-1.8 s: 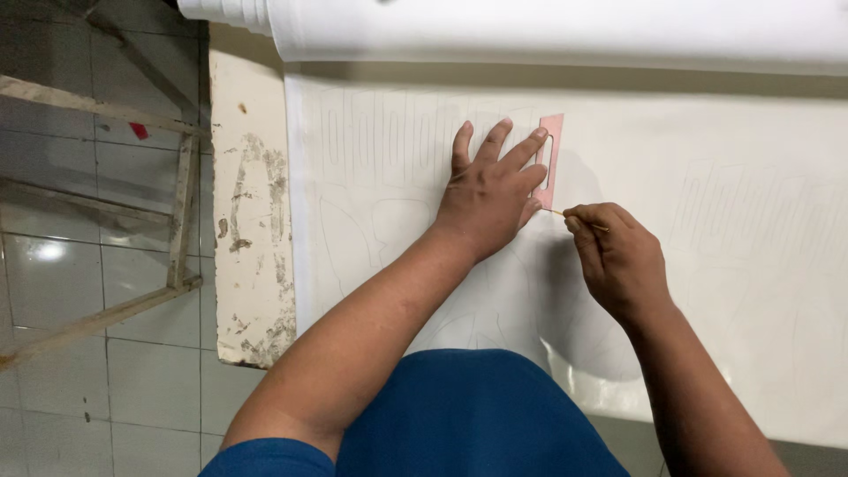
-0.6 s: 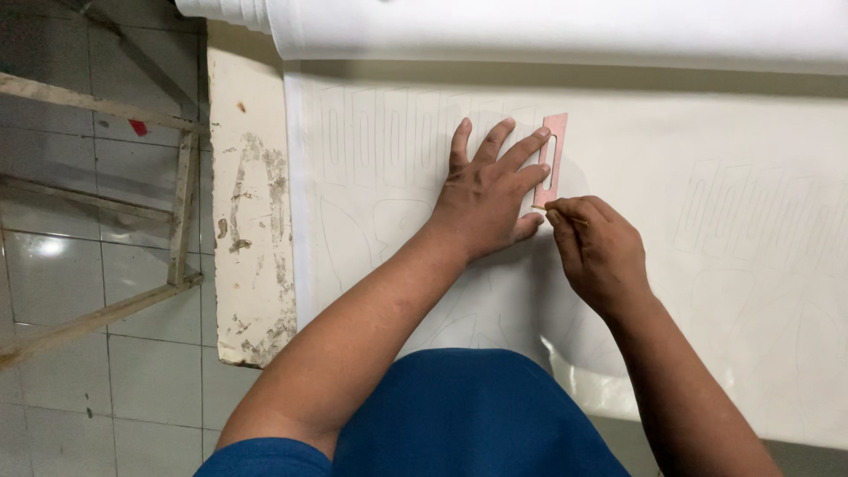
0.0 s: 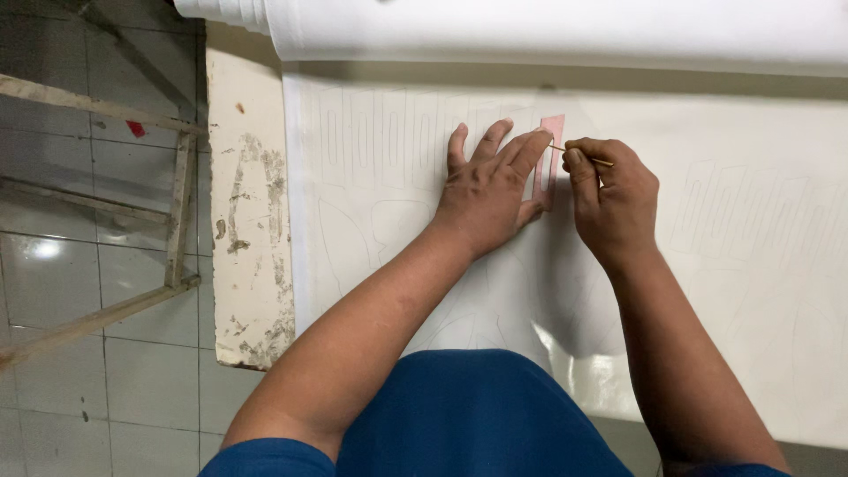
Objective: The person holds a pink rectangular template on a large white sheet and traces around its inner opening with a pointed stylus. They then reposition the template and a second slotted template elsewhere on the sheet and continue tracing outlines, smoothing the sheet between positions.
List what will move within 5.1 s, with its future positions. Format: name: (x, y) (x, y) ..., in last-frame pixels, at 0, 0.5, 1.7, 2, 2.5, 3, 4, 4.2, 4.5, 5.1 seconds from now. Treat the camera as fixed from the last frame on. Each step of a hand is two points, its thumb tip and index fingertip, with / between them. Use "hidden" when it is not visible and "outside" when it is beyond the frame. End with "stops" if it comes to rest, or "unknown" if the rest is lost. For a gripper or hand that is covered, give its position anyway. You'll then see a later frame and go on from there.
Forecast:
pink template with long slot: (549, 160) (580, 135) outside outside outside outside (476, 46) (472, 57) (474, 57) (490, 68)
thin gold stylus: (580, 155) (641, 125) hidden hidden hidden hidden hidden hidden hidden outside
left hand: (558, 198)/(554, 126) (584, 178)/(586, 96) (430, 357)/(432, 273) (355, 313)/(348, 209) (300, 43)/outside outside (402, 16)/outside (412, 31)/outside (438, 60)/outside (460, 90)/(463, 24)
right hand: (564, 134)/(567, 130) (626, 112)/(632, 110) outside outside outside outside (466, 41)/outside (459, 63)/outside (463, 62)/outside outside

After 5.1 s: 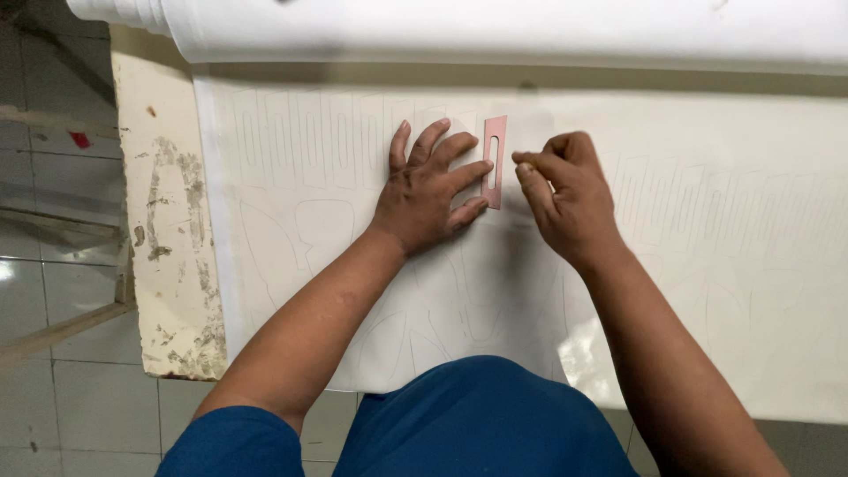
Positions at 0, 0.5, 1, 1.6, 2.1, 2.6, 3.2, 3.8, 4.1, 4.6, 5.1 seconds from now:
pink template with long slot: (493, 162) (502, 159) (505, 168) (505, 173) (503, 173) (501, 174) (496, 176) (495, 167) (515, 172) (512, 176) (505, 179)
thin gold stylus: (533, 168) (509, 138) (524, 122) (526, 221) (509, 227) (518, 172) (513, 177) (556, 189) (545, 199) (529, 215) (518, 220)
left hand: (482, 208)/(484, 171) (491, 197)/(492, 162) (498, 204)/(496, 172) (494, 213)/(499, 182) (489, 230)/(492, 196) (501, 217)/(494, 152) (494, 221)/(489, 155) (491, 214)/(491, 144) (513, 222)/(512, 149) (480, 199)/(506, 154) (496, 223)/(506, 184)
right hand: (518, 167)/(516, 151) (500, 135)/(504, 133) (513, 116)/(517, 111) (526, 229)/(526, 223) (509, 233)/(505, 223) (512, 172)/(513, 168) (510, 178)/(511, 175) (557, 182)/(548, 185) (526, 222)/(529, 186) (520, 223)/(524, 190) (511, 227)/(514, 192)

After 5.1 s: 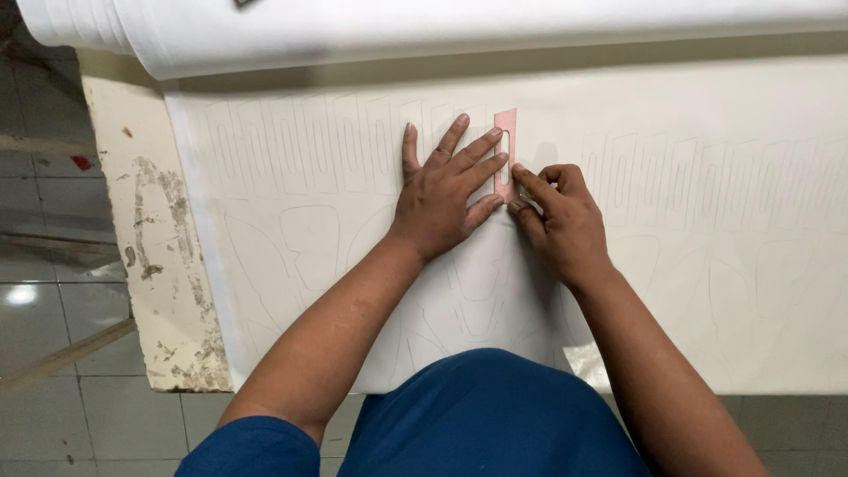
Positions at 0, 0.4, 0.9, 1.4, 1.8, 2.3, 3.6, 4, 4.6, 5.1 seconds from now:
pink template with long slot: (505, 156) (504, 157) (504, 151) (504, 148) (505, 146) (508, 144) (506, 140) (504, 141) (503, 141) (539, 147)
thin gold stylus: (522, 197) (522, 198) (525, 138) (519, 100) (532, 97) (534, 186) (524, 148) (521, 163) (531, 143) (551, 199)
left hand: (498, 203)/(506, 159) (499, 205)/(504, 166) (503, 195)/(504, 157) (503, 189)/(496, 169) (506, 186)/(503, 156) (502, 191)/(507, 148) (509, 180)/(501, 129) (509, 182)/(499, 123) (510, 180)/(498, 121) (534, 198)/(533, 123)
right hand: (514, 206)/(516, 168) (517, 208)/(517, 170) (514, 139)/(516, 134) (508, 101)/(510, 97) (523, 98)/(527, 96) (532, 191)/(535, 185) (513, 149)/(512, 142) (520, 160)/(522, 158) (521, 143)/(525, 144) (548, 200)/(550, 168)

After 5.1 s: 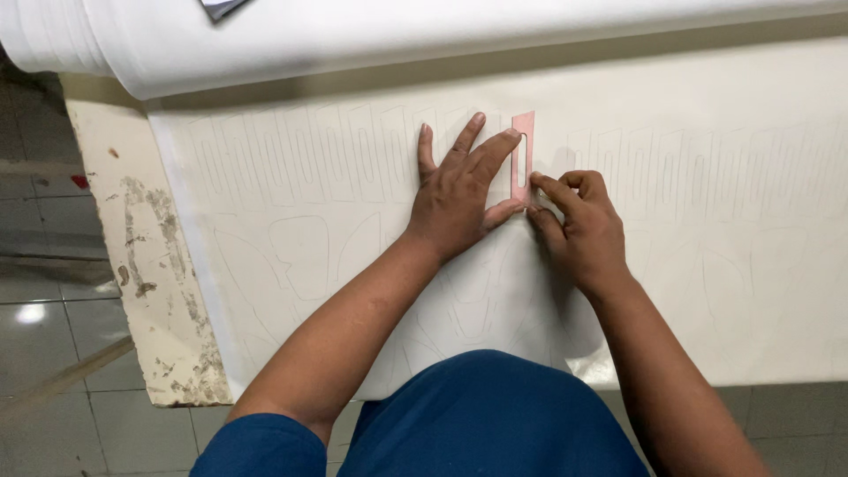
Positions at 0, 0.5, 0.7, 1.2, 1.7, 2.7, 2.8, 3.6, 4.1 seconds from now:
thin gold stylus: (538, 211) (540, 210) (540, 209) (542, 208) (571, 166) (551, 120) (553, 121) (545, 221) (535, 192)
left hand: (521, 210)/(515, 136) (490, 185)/(513, 138) (511, 200)/(521, 148) (515, 206)/(521, 169) (519, 211)/(521, 172) (523, 209)/(516, 172) (524, 208)/(515, 174) (505, 205)/(512, 187) (516, 204)/(510, 184)
right hand: (535, 212)/(535, 180) (534, 212)/(537, 178) (534, 211)/(537, 180) (535, 214)/(535, 182) (562, 166)/(561, 155) (545, 119)/(550, 118) (547, 119)/(552, 117) (541, 223)/(540, 219) (529, 191)/(532, 187)

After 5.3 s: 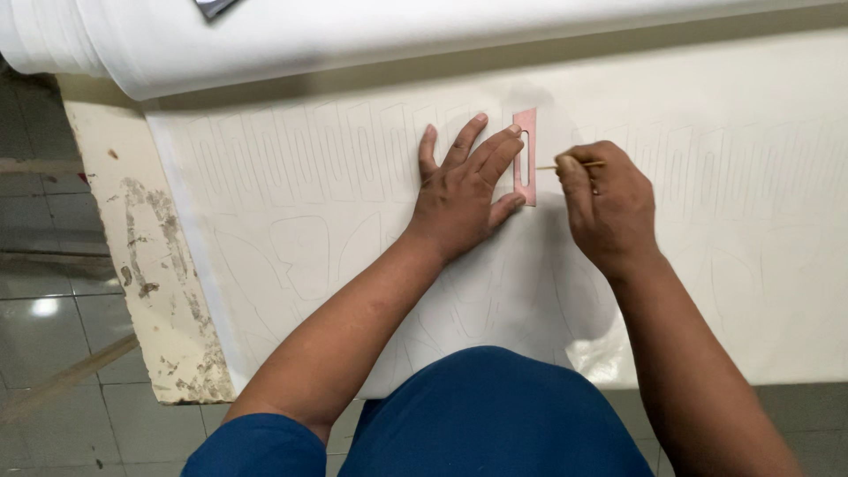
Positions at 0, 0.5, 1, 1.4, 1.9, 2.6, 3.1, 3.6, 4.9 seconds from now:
pink template with long slot: (525, 158) (551, 156) stops
thin gold stylus: (571, 166) (580, 214) (597, 209) (585, 205) (584, 203) (673, 166) (588, 127) (594, 97) (582, 208)
left hand: (521, 200)/(520, 138) (556, 207)/(555, 132) (549, 186)/(557, 132) (536, 173)/(555, 132) (553, 197)/(557, 153) (553, 197)/(558, 155) (557, 184)/(561, 152) (561, 195)/(556, 162) (534, 206)/(546, 172)
right hand: (565, 162)/(571, 163) (576, 217)/(579, 190) (590, 206)/(585, 181) (570, 201)/(574, 170) (570, 202)/(571, 168) (648, 146)/(636, 144) (574, 129)/(579, 126) (573, 87)/(580, 85) (572, 206)/(571, 201)

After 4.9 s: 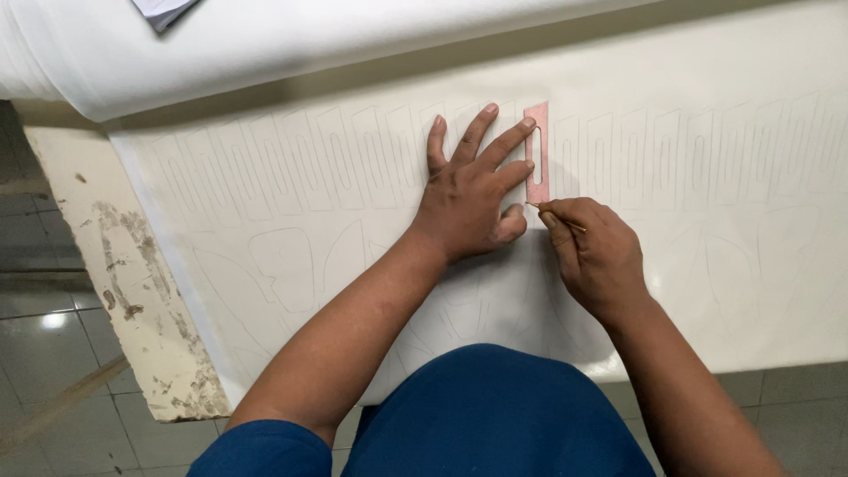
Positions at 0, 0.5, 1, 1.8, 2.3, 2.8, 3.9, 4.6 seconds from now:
pink template with long slot: (537, 154) (534, 154) (532, 153) (527, 150) (518, 136) stops
thin gold stylus: (556, 216) (561, 149) (563, 183) (601, 214) (623, 421) hidden hidden outside
large white sheet: (530, 229) (530, 229) (530, 229) (530, 229) (530, 229) (530, 229) (687, 329) (676, 300)
left hand: (510, 215)/(521, 179) (534, 203)/(528, 123) (532, 199)/(526, 120) (529, 198)/(535, 132) (532, 241)/(522, 165) (458, 403)/(458, 366) outside outside
right hand: (546, 215)/(545, 210) (540, 126)/(537, 119) (544, 172)/(548, 171) (584, 202)/(571, 208) (607, 406)/(603, 384) outside outside (728, 474)/(700, 448)

